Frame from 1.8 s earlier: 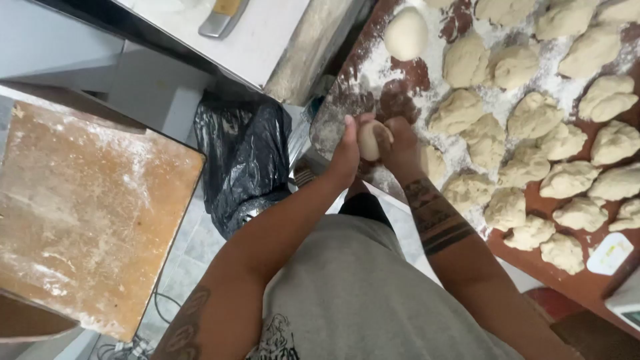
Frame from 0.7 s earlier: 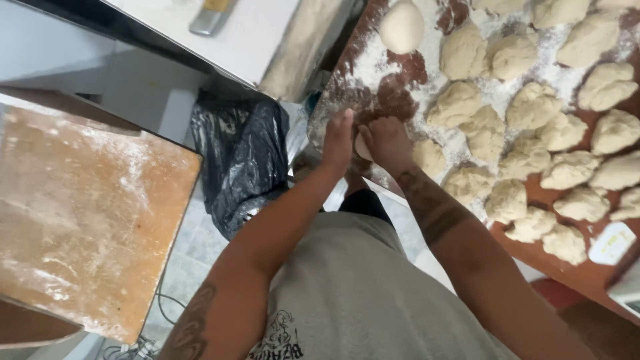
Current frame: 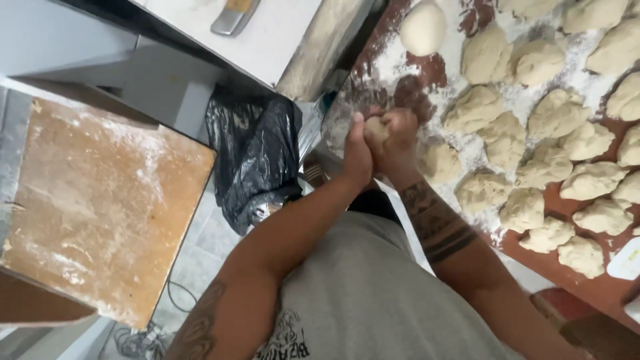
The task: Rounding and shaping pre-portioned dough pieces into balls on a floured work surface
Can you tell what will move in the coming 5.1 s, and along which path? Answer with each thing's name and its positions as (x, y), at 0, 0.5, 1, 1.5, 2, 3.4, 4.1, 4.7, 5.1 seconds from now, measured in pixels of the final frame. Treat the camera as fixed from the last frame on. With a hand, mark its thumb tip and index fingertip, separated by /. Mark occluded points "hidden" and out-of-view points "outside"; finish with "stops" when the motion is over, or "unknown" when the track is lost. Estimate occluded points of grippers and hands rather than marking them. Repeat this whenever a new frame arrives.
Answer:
dough piece: (377, 134) (379, 135) (382, 142) (382, 137) (379, 145) (382, 145) (370, 147) (360, 109) (363, 123)
left hand: (357, 111)/(380, 114) (364, 108)/(386, 110) (365, 103)/(404, 124) (364, 104)/(391, 107) (344, 108)/(389, 105) (355, 120)/(388, 116) (348, 123)/(353, 117) (388, 113)/(379, 85) (368, 137)/(363, 98)
right hand: (364, 127)/(382, 115) (371, 133)/(385, 127) (377, 128)/(390, 141) (386, 127)/(398, 136) (379, 135)/(390, 138) (388, 133)/(398, 141) (381, 126)/(380, 135) (408, 165)/(397, 169) (410, 176)/(402, 180)

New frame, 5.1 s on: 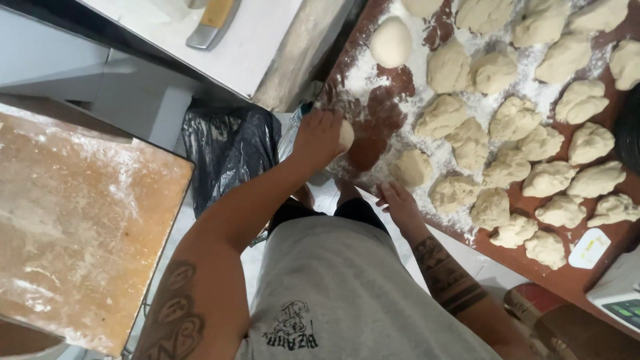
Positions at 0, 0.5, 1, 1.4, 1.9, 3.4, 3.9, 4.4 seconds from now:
dough piece: (340, 135) (368, 105) (362, 97) stops
dough piece: (411, 167) (411, 167) (411, 167) (413, 165) (405, 180) (432, 185) (428, 162) (411, 149)
left hand: (344, 148)/(339, 112) (384, 99)/(358, 82) (357, 99)/(328, 80) (299, 186)/(300, 180) (383, 173)/(373, 159) (439, 161)/(422, 168) (407, 151)/(385, 149) (402, 144)/(398, 144)
right hand: (385, 184)/(379, 188) (391, 196)/(393, 192) (421, 188)/(430, 175) (407, 169)/(425, 154) (398, 199)/(409, 158) (448, 159)/(440, 158) (411, 160)/(419, 159) (469, 148)/(445, 130)

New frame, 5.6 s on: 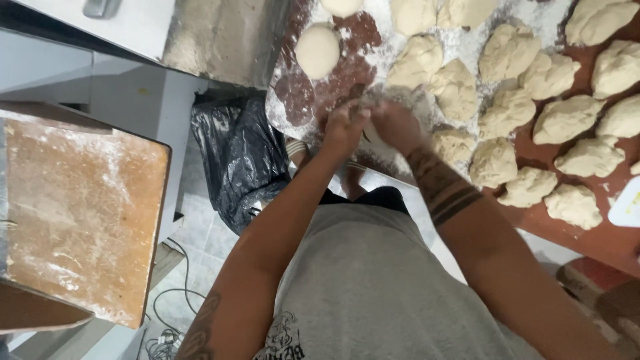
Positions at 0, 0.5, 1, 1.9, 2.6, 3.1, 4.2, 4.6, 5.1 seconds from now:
dough piece: (375, 128) (380, 111) (381, 107) (377, 116) (373, 137) (378, 138) (362, 115) (353, 117) (352, 121)
left hand: (368, 113)/(360, 126) (360, 97)/(357, 90) (365, 93)/(375, 104) (344, 98)/(381, 94) (337, 100)/(352, 106) (357, 102)/(357, 103) (348, 97)/(360, 100) (342, 105)/(358, 106) (331, 106)/(354, 102)
right hand: (367, 112)/(371, 114) (372, 108)/(382, 102) (394, 90)/(390, 80) (373, 106)/(385, 116) (364, 119)/(383, 132) (379, 117)/(393, 134) (357, 115)/(368, 114) (344, 121)/(360, 118) (340, 121)/(360, 118)

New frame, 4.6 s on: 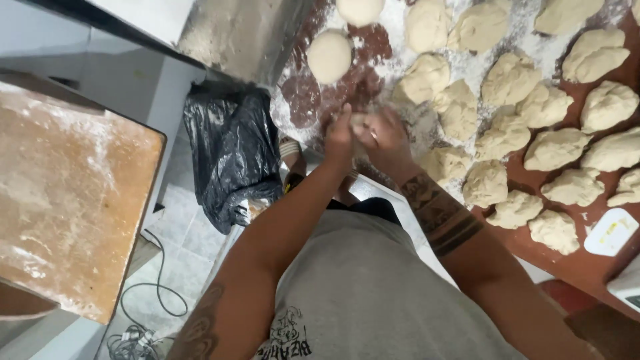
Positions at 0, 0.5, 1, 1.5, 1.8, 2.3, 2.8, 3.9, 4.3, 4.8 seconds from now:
dough piece: (361, 125) (358, 129) (370, 128) (375, 135) (370, 129) (379, 128) (385, 126) (359, 125) (351, 125) (306, 107)
left hand: (352, 111)/(367, 114) (339, 111)/(362, 110) (359, 112)/(380, 111) (363, 110)/(381, 116) (364, 114)/(374, 120) (358, 116)/(376, 115) (365, 116)/(389, 121) (393, 138)/(385, 107) (372, 126)/(349, 113) (321, 105)/(306, 80)
right hand: (351, 128)/(367, 126) (348, 127)/(367, 126) (369, 109)/(380, 123) (375, 124)/(390, 134) (362, 128)/(371, 130) (363, 125)/(383, 121) (373, 123)/(389, 123) (412, 159)/(407, 158) (395, 166)/(396, 161) (385, 157)/(386, 153)

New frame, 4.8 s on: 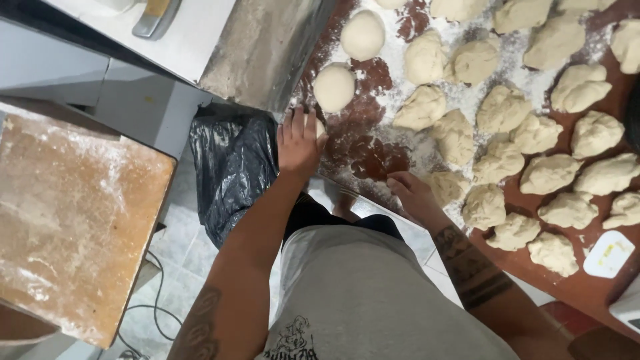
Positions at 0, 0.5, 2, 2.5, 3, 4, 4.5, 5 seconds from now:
dough piece: (420, 108) (420, 108) (399, 158) (399, 158) (402, 152) (383, 158) (388, 161) (408, 117)
left hand: (326, 132)/(312, 109) (314, 190)/(300, 173) (404, 134)/(394, 140) (397, 127)/(387, 132) (376, 137)/(374, 147) (389, 132)/(373, 143) (381, 145)/(380, 139) (384, 124)/(382, 109)
right hand: (387, 181)/(388, 177) (409, 130)/(430, 97) (418, 146)/(416, 137) (414, 154)/(411, 142) (385, 151)/(395, 149) (401, 145)/(399, 134) (388, 141)/(389, 147) (402, 118)/(406, 118)

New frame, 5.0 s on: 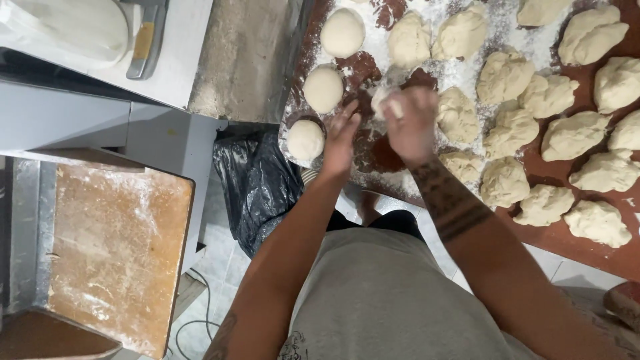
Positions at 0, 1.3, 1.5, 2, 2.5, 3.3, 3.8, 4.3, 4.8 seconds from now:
dough piece: (390, 103) (389, 140) (388, 145) (373, 145) (383, 155) (377, 144) (371, 144) (372, 143) (377, 150)
left hand: (360, 114)/(360, 100) (379, 116)/(379, 131) (378, 118)/(387, 133) (339, 126)/(369, 128) (372, 133)/(376, 114) (356, 128)/(379, 138) (355, 123)/(369, 129) (349, 124)/(376, 122) (360, 122)/(382, 125)
right hand: (384, 105)/(389, 105) (387, 119)/(391, 116) (407, 112)/(388, 119) (379, 150)/(380, 125) (373, 153)/(383, 143) (357, 151)/(382, 136) (361, 144)/(374, 143) (362, 149)/(378, 141) (376, 143)/(385, 144)

